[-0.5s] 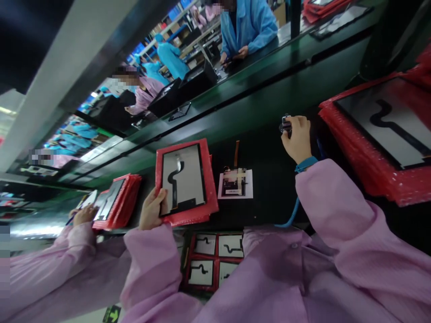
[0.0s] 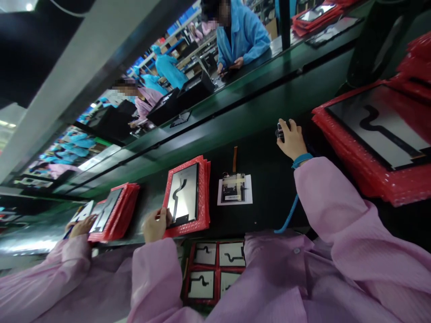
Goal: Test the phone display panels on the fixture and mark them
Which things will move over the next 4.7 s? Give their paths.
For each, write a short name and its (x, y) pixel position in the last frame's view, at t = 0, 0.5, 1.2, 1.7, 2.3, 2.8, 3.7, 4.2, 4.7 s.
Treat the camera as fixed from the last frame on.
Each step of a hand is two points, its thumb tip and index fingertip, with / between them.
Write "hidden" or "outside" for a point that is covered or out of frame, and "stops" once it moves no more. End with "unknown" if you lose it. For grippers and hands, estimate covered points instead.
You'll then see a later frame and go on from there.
display panel with black flex cable: (382, 126) (382, 126) (382, 126) (396, 127) (358, 147) (287, 179) stops
red bubble sleeve: hidden hidden (399, 132) (397, 136) (362, 152) (288, 181) stops
blue pen: (314, 152) (314, 152) (314, 152) (314, 152) (314, 152) (314, 152) (331, 185) (303, 205) (310, 192)
blue pen cap: hidden hidden (326, 168) (326, 168) (326, 168) (326, 168) (304, 196) (279, 216) (272, 207)
left hand: (164, 209)/(166, 210) (163, 210)/(164, 213) (217, 211)/(215, 202) (325, 189)/(326, 181) (339, 170)/(324, 160) (276, 197)/(267, 188) (285, 213)/(274, 197) (271, 223)/(275, 224) (273, 211)/(273, 206)
right hand: (280, 139)/(280, 120) (278, 140)/(279, 120) (319, 169)/(327, 145) (394, 170)/(387, 173) (400, 195)/(428, 183) (321, 199)/(325, 187) (303, 188)/(309, 189) (307, 197)/(308, 209) (286, 188)/(297, 197)

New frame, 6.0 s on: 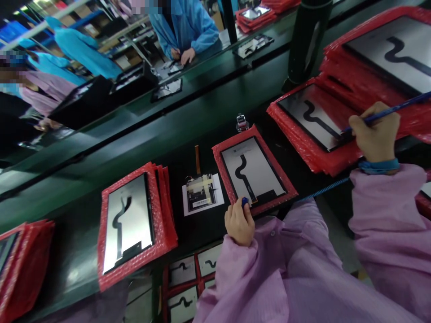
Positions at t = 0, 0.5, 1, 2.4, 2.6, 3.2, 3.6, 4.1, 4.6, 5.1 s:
blue pen: (387, 112) (385, 114) (291, 192) (281, 134) stops
blue pen cap: (245, 202) (245, 202) (260, 215) hidden hidden hidden hidden hidden hidden hidden
orange flex cable: (197, 160) (197, 160) (197, 160) (199, 157) (195, 158) (197, 155) (206, 163) (218, 171) stops
left hand: (245, 204)/(244, 198) (245, 205)/(244, 198) (259, 216)/(266, 213) (200, 167)/(189, 154) (198, 158)/(185, 149) (197, 153)/(201, 154) (207, 160)/(210, 165) (218, 170)/(219, 175) stops
right hand: (350, 118)/(361, 122) (355, 120)/(366, 122) (276, 188)/(280, 201) (236, 163)/(236, 152) (240, 177)/(236, 157) (236, 178)/(225, 161) (223, 163)/(221, 166) (222, 173)/(230, 178) stops

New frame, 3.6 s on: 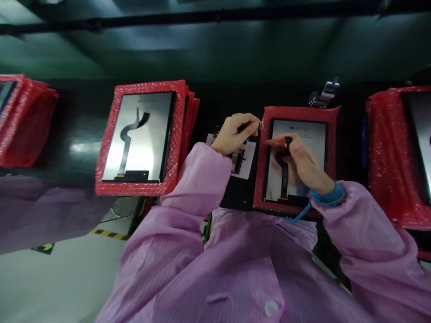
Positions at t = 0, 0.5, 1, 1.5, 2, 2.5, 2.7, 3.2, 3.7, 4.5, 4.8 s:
orange flex cable: (256, 126) (262, 143) (263, 144) (264, 145) (264, 144) (265, 145) (261, 146) (259, 148) (246, 141) stops
left hand: (262, 123)/(259, 130) (263, 142)/(260, 149) (265, 144)/(261, 150) (264, 144)/(261, 151) (264, 145)/(262, 151) (265, 146)/(261, 153) (264, 148)/(261, 152) (265, 152)/(263, 154) (235, 142)/(236, 138) (226, 167)/(220, 152) (221, 172)/(212, 158)
right hand: (289, 141)/(273, 140) (271, 151)/(271, 159) (268, 151)/(269, 157) (267, 151)/(268, 158) (267, 151)/(268, 158) (266, 152)/(267, 159) (266, 153)/(267, 159) (265, 154)/(265, 159) (289, 140)/(277, 141) (332, 174)/(330, 164) (321, 202)/(325, 184)

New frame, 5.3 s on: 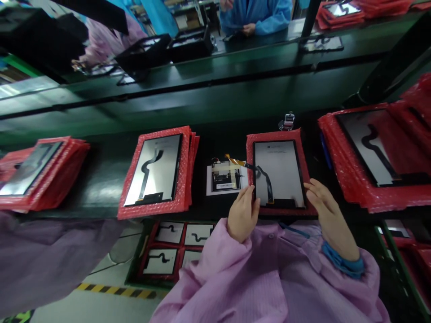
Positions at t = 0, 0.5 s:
display panel with black flex cable: (279, 174) (241, 172)
left hand: (258, 199)/(257, 186) (218, 160)/(236, 155)
right hand: (307, 191)/(309, 180) (261, 193)/(255, 170)

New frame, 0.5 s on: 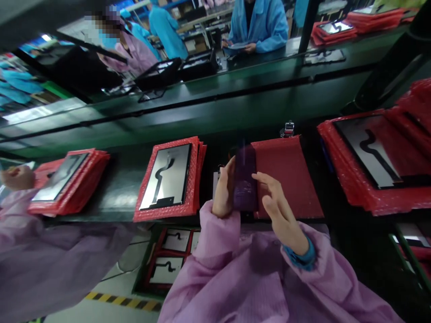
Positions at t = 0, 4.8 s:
display panel with black flex cable: (244, 178) (248, 162)
right hand: (263, 194)/(257, 175) (259, 127)/(261, 137)

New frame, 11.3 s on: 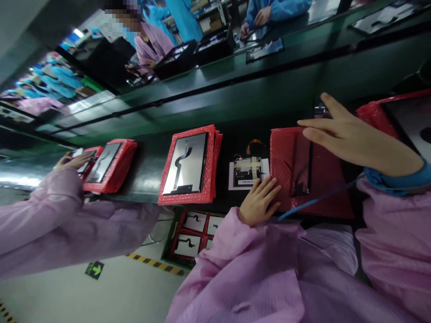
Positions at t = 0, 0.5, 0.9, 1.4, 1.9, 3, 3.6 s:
orange flex cable: (254, 143) (254, 143) (254, 143) (264, 155) (268, 162) (268, 162) (246, 137)
left hand: (278, 204)/(281, 186) (279, 203)/(278, 179) (279, 202)/(281, 182) (267, 160)/(272, 154) (267, 161)/(266, 168) (267, 162)/(267, 168) (258, 154)/(242, 136)

